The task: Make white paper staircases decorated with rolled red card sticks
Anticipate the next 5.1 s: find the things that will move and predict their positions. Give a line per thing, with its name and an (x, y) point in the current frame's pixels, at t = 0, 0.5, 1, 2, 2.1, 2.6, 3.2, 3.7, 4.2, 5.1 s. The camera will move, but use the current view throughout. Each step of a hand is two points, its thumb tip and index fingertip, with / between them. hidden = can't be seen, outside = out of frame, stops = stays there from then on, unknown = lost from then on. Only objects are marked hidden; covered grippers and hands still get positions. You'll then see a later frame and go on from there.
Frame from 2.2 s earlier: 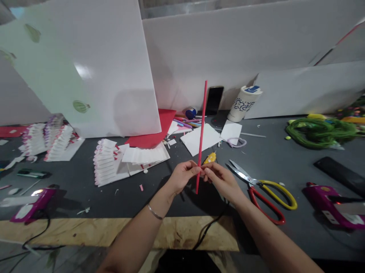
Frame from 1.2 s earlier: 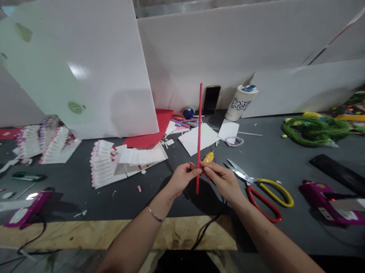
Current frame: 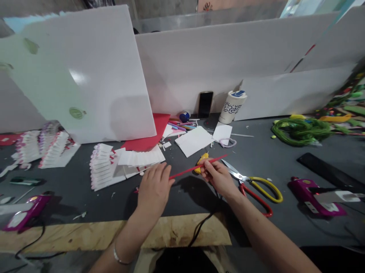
long rolled red card stick: (182, 173) (172, 184) (174, 184) (188, 150) (188, 152) (188, 151) (183, 153) (184, 155) (183, 155) (145, 160)
white folded paper staircase: (141, 160) (141, 160) (141, 160) (141, 163) (146, 161) (152, 161) (178, 174) stops
left hand: (171, 178)/(171, 169) (183, 180)/(179, 186) (179, 182)/(174, 187) (127, 180)/(126, 174) (133, 178)/(131, 172) (152, 174)/(151, 168) (184, 207)/(180, 190) (156, 174)/(158, 164) (147, 164)/(141, 157) (172, 160)/(173, 160)
right hand: (205, 162)/(199, 165) (208, 160)/(204, 166) (212, 158)/(209, 163) (231, 152)/(231, 154) (231, 151)/(231, 154) (233, 150)/(233, 154) (232, 150)/(232, 154) (230, 150)/(229, 154) (229, 151)/(229, 154) (201, 165)/(200, 164)

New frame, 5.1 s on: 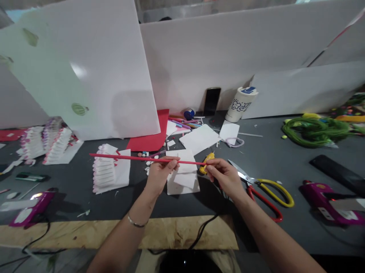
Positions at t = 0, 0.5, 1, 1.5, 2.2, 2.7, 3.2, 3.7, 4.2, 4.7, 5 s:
long rolled red card stick: (149, 159) (141, 162) (136, 160) (126, 159) (112, 163) (99, 170) (113, 164) (142, 140) (164, 128) (185, 121) (188, 128)
white folded paper staircase: (183, 174) (183, 174) (183, 174) (172, 172) (171, 174) (171, 174) (171, 174) (171, 174) (171, 174) (170, 171) (169, 175)
left hand: (177, 161)/(178, 160) (186, 166)/(185, 165) (168, 159)/(167, 158) (160, 157)/(159, 156) (154, 160)/(154, 158) (158, 177)/(157, 175) (175, 191)/(175, 192) (185, 180)/(182, 184) (186, 181)/(185, 181) (156, 187)/(158, 183) (168, 199)/(168, 192)
right hand: (208, 166)/(207, 164) (205, 170)/(203, 169) (203, 179)/(207, 186) (191, 202)/(181, 200) (185, 209)/(173, 194) (189, 196)/(195, 202) (188, 203)/(194, 196) (190, 194)/(191, 196) (192, 196)/(192, 200) (194, 182)/(192, 185) (194, 179)/(191, 179)

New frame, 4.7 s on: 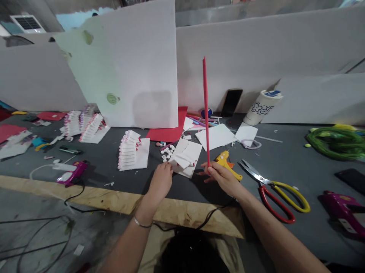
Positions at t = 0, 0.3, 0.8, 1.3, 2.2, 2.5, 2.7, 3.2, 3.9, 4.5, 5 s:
long rolled red card stick: (206, 114) (207, 121) (221, 118) (217, 123) stops
white folded paper staircase: (185, 158) (185, 160) (187, 162) (189, 161) (190, 157) (192, 155) (193, 155) (196, 154) stops
left hand: (170, 171)/(172, 169) (180, 182)/(181, 177) (195, 195)/(197, 187) (182, 183)/(185, 175) (186, 175)/(188, 173) (190, 169)/(189, 167) (193, 168)/(191, 167) (197, 165)/(194, 164) (196, 163)/(194, 164) (196, 162)/(193, 164) (197, 165)/(195, 167)
right hand: (208, 168)/(204, 173) (208, 167)/(204, 169) (216, 163)/(214, 165) (213, 170)/(210, 172) (210, 166)/(207, 170) stops

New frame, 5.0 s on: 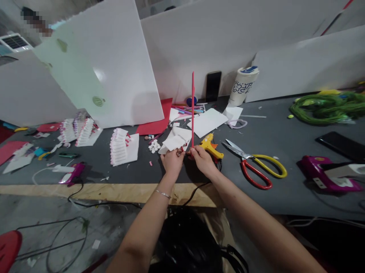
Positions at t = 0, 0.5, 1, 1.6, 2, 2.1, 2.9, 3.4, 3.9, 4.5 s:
long rolled red card stick: (193, 111) (194, 112) (196, 107) (181, 97) (137, 125) (132, 139) (145, 118) (192, 97) (179, 99) (177, 96)
left hand: (183, 153)/(181, 155) (182, 159)/(182, 160) (163, 149)/(163, 150) (162, 137)/(165, 134) (172, 147)/(174, 148) (170, 152)/(171, 154) (180, 148)/(184, 146) (178, 167)/(182, 160) (176, 158)/(177, 157) (174, 155)/(175, 154)
right hand: (190, 149)/(190, 154) (191, 148)/(190, 154) (195, 145)/(194, 152) (188, 150)/(187, 157) (183, 157)/(183, 161) (183, 158)/(182, 162) (186, 155)/(184, 156) (188, 151)/(188, 152) (185, 151)/(183, 151) (183, 148)/(182, 149)

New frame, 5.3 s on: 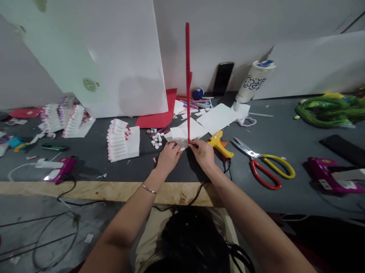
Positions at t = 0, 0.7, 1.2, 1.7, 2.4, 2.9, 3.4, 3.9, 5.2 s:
long rolled red card stick: (188, 84) (185, 86) (188, 85) (189, 85) (186, 86) (186, 86) (184, 87) (180, 86) (116, 117)
left hand: (181, 151)/(180, 151) (180, 151)/(180, 151) (181, 151)/(180, 151) (180, 152)/(180, 151) (181, 151)/(180, 151) (181, 152)/(181, 151) (180, 140)/(179, 140) (186, 136)/(197, 140) (174, 136)/(174, 138)
right hand: (189, 145)/(188, 146) (189, 145)/(188, 145) (189, 145)/(187, 146) (189, 145)/(187, 146) (189, 145)/(187, 146) (189, 145)/(187, 145) (189, 145)/(186, 145) (189, 144)/(186, 145) (214, 137)/(211, 141)

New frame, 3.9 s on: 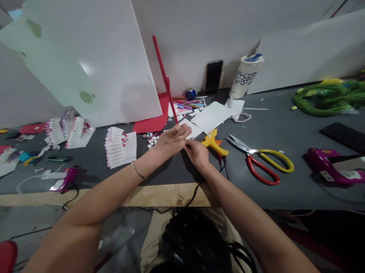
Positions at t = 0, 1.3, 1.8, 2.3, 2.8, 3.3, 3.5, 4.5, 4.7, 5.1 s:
long rolled red card stick: (169, 91) (107, 128) (131, 159) (143, 158) (154, 156) (155, 156) (156, 160) (159, 163) (159, 163) (161, 167)
scissors with red and yellow handles: (258, 157) (258, 157) (254, 157) (258, 178) (204, 174) (202, 174) (200, 175) (199, 177) (199, 176) (204, 178)
left hand: (179, 139)/(190, 141) (165, 139)/(166, 142) (163, 149)/(164, 151) (166, 143)/(167, 145) (172, 143)/(173, 146) (174, 144)/(174, 149) (176, 148)/(176, 152) (188, 151)/(180, 155) (189, 151)/(184, 155) (195, 149)/(193, 157)
right hand: (185, 146)/(182, 147) (205, 138)/(203, 142) (260, 167)/(255, 160) (245, 186)/(237, 171) (193, 178)/(195, 167) (191, 179)/(194, 171) (190, 178)/(193, 173) (187, 174)/(195, 176) (188, 174)/(197, 176) (192, 175)/(204, 176)

